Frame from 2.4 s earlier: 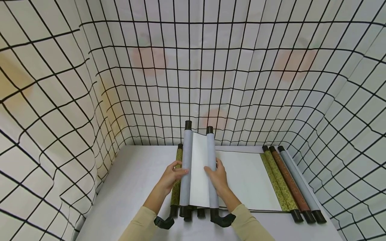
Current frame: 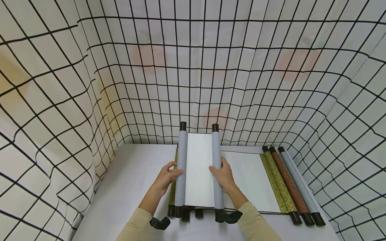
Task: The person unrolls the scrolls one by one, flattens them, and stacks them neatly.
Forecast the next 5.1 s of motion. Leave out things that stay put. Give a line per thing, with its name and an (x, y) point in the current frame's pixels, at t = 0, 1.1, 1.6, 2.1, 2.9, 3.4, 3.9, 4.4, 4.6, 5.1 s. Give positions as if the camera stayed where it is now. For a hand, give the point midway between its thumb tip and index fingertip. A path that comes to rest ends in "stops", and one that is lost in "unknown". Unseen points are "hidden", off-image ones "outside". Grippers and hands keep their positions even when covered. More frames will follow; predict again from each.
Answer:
blue-gray scroll with white paper: (199, 170) (202, 171) (203, 173) (202, 173) (204, 174) stops
left hand: (184, 167) (183, 168) (183, 169) (184, 170) (183, 171) (181, 173) (180, 173) (177, 173) stops
right hand: (215, 160) (222, 159) (226, 159) (222, 160) (226, 162) (228, 164) stops

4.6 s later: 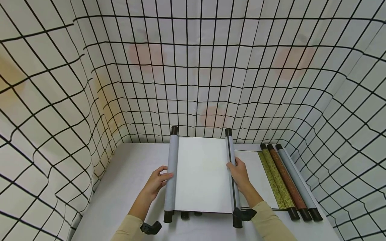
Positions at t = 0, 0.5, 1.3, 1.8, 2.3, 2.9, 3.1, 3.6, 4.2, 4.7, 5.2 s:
right hand: (231, 159) (229, 160) (233, 160) (236, 161) (235, 159) (237, 158) (237, 157) (237, 157) (238, 156) (240, 156) (242, 155)

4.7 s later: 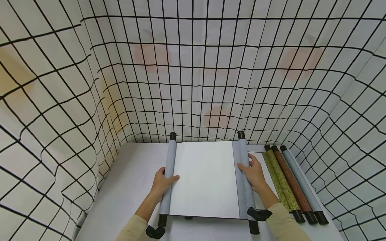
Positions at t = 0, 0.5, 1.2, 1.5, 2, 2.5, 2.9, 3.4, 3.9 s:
left hand: (177, 172) (174, 171) (173, 170) (176, 170) (175, 170) (172, 168) stops
right hand: (245, 158) (247, 157) (249, 157) (249, 157) (252, 158) (255, 158) stops

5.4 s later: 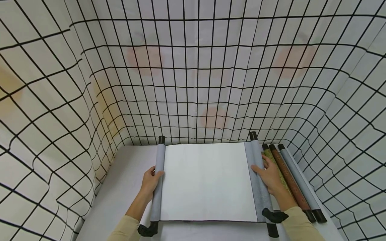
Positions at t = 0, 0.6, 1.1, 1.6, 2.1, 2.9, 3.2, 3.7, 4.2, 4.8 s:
right hand: (258, 159) (259, 159) (261, 159) (263, 159) (261, 159) (262, 159) (264, 159) (265, 159) stops

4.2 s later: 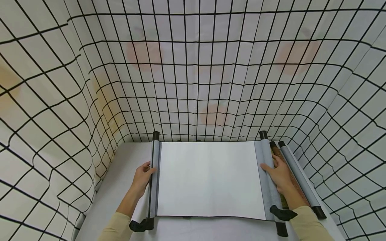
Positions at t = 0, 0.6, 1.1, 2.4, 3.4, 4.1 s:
blue-gray scroll with white paper: (209, 179) (209, 179) (209, 179) (218, 176) (216, 176) hidden
left hand: (159, 165) (163, 167) (159, 166) (167, 161) (170, 164) unknown

